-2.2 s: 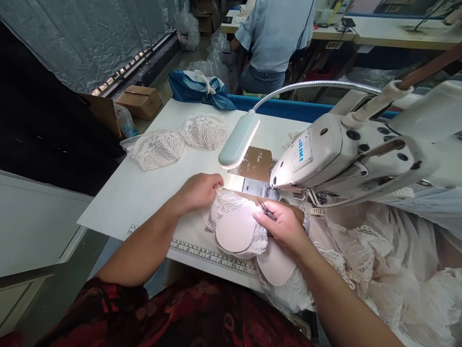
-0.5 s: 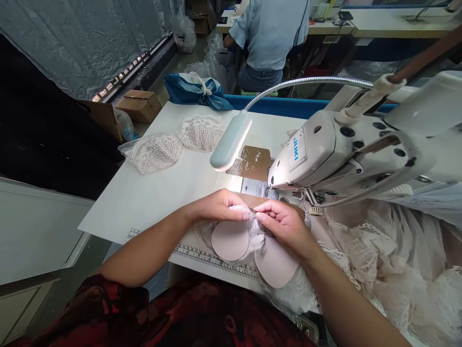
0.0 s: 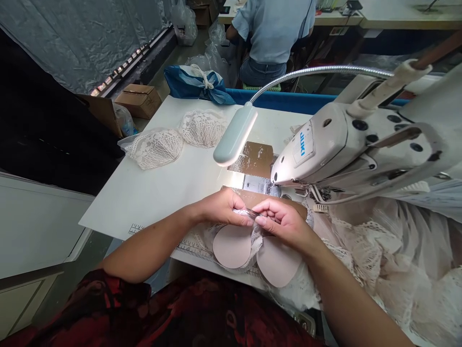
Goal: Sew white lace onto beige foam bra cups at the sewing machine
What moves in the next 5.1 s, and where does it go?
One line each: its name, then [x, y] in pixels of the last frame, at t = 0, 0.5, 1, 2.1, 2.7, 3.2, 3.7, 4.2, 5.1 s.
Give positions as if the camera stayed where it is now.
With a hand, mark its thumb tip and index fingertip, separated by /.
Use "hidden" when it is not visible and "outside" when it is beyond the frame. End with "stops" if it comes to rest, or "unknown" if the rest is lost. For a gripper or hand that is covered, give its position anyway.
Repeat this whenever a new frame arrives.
metal thread snips: [256, 214] [264, 212] [265, 215] [275, 211] [267, 214] [268, 216] [274, 210] [274, 215] [304, 249]
beige foam bra cup with lace: [233, 243] [235, 236] [236, 239] [234, 247] [240, 241] [243, 244] [243, 242] [246, 238] [207, 250]
beige foam bra cup with lace: [279, 261] [279, 261] [279, 261] [279, 261] [279, 261] [279, 261] [279, 261] [279, 261] [263, 254]
left hand: [255, 226]/[234, 223] [240, 210]/[235, 208] [255, 219]/[253, 222] [256, 228]/[250, 225] [222, 209]/[214, 209] [251, 221]/[246, 223] [250, 218]/[242, 226] [250, 221]/[245, 227] [206, 238]/[213, 235]
right hand: [254, 218]/[252, 212] [253, 215]/[254, 218] [262, 210]/[254, 207] [258, 217]/[258, 203] [257, 223]/[256, 225] [258, 224]/[256, 226] [266, 217]/[262, 223] [261, 220]/[261, 224] [287, 249]/[278, 247]

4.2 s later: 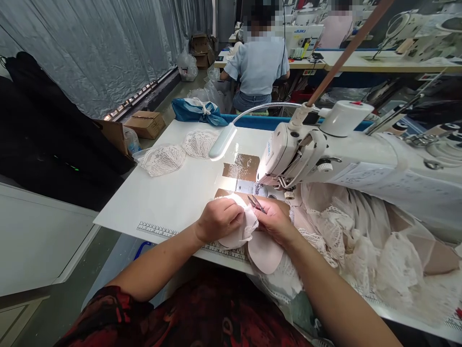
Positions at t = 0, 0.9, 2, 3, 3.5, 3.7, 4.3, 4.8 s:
metal thread snips: [258, 204] [280, 228] hidden hidden hidden [364, 297] [252, 234] [209, 229]
beige foam bra cup with lace: [238, 226] [205, 238] hidden hidden hidden hidden hidden hidden
beige foam bra cup with lace: [265, 251] [250, 237] [321, 236] hidden hidden hidden hidden hidden
beige foam bra cup with lace: hidden hidden outside outside outside [415, 312] [213, 232] [196, 248]
left hand: [240, 211]/[237, 218] [205, 228]/[210, 226] [242, 219]/[252, 208] outside outside unknown
right hand: [248, 208]/[249, 214] [268, 229]/[263, 231] [321, 244]/[311, 234] outside outside [339, 283]/[330, 272] [252, 239]/[240, 226] [210, 229]/[206, 228]

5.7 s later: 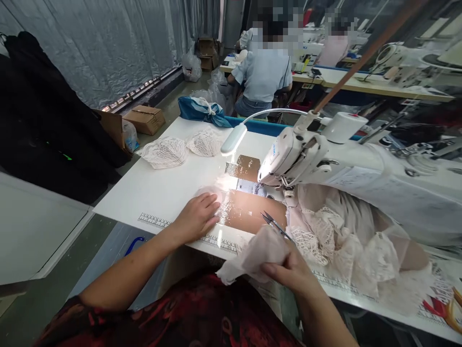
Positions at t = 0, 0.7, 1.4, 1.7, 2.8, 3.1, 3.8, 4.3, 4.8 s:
beige foam bra cup with lace: [258, 254] [235, 245] [230, 265] [239, 250] [238, 230] [248, 225] [230, 249] [232, 253] [234, 251]
beige foam bra cup with lace: [211, 198] [173, 189] stops
left hand: [219, 216]/[224, 206] [222, 239]/[235, 225] [232, 262]/[245, 231] [225, 241]/[239, 222] [239, 242]/[246, 227] [223, 259]/[214, 262] [231, 251]/[234, 234] [235, 234]/[235, 240] [244, 237]/[239, 239]
right hand: [265, 266]/[259, 255] [246, 249]/[244, 249] [239, 265]/[228, 246] [248, 245]/[247, 216] [250, 231]/[248, 241] [266, 223]/[263, 226] [237, 237]/[240, 247] [238, 236]/[238, 237] [244, 231]/[247, 239]

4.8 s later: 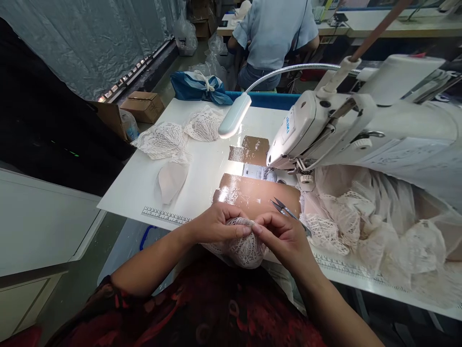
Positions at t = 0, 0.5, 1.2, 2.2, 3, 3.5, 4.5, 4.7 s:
metal thread snips: [290, 215] [285, 213] hidden hidden hidden hidden [303, 216] [303, 216]
beige foam bra cup with lace: [242, 244] [231, 223] [238, 180] [241, 180] [244, 176] [226, 184] [208, 189] [171, 177]
beige foam bra cup with lace: [173, 180] [173, 180] [173, 180] [173, 180] [173, 180] [161, 183] [276, 216] [317, 227]
left hand: [252, 232]/[246, 232] [233, 204]/[223, 208] [260, 188]/[255, 193] [263, 182]/[268, 180] [251, 178]/[259, 170] [167, 201]/[166, 186] [208, 199]/[207, 185] [212, 213]/[209, 177]
right hand: [252, 225]/[256, 233] [273, 212]/[273, 211] [294, 201]/[287, 198] [275, 192]/[262, 183] stops

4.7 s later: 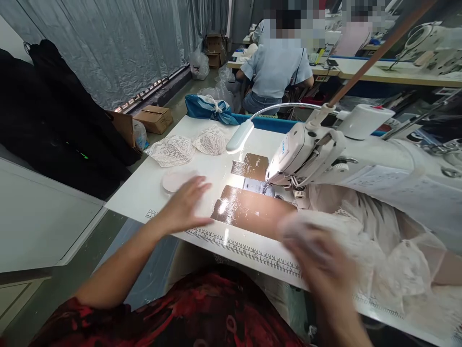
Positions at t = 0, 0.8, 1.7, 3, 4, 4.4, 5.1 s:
beige foam bra cup with lace: [309, 239] [247, 270] [245, 235] [241, 253] [233, 218] [241, 189] [244, 188]
left hand: [213, 220]/[213, 186] [235, 251]/[239, 207] [215, 210]/[230, 214] [244, 240]/[241, 241] unknown
right hand: [267, 235]/[266, 230] [242, 264]/[239, 266] [257, 236]/[254, 236] [247, 233]/[250, 242] [273, 216]/[270, 217] [279, 206]/[269, 206] [273, 207]/[262, 199]

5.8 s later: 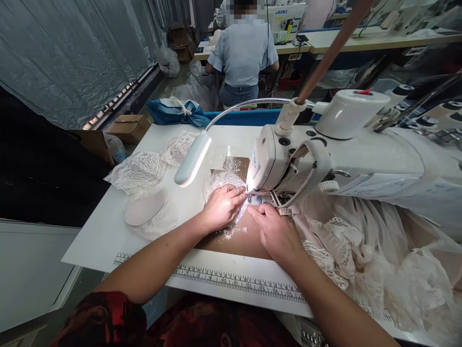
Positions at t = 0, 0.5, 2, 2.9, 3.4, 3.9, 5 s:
beige foam bra cup with lace: [225, 198] [230, 225] [227, 226] [226, 228] [229, 219] [222, 216] [220, 216]
left hand: [243, 204]/[249, 196] [230, 244]/[250, 247] [262, 324]/[287, 319] unknown
right hand: [265, 220]/[249, 208] [262, 222]/[248, 215] [265, 219]/[253, 212] [266, 220]/[255, 214] [269, 224]/[259, 222] [265, 230]/[252, 226] [266, 233]/[252, 232]

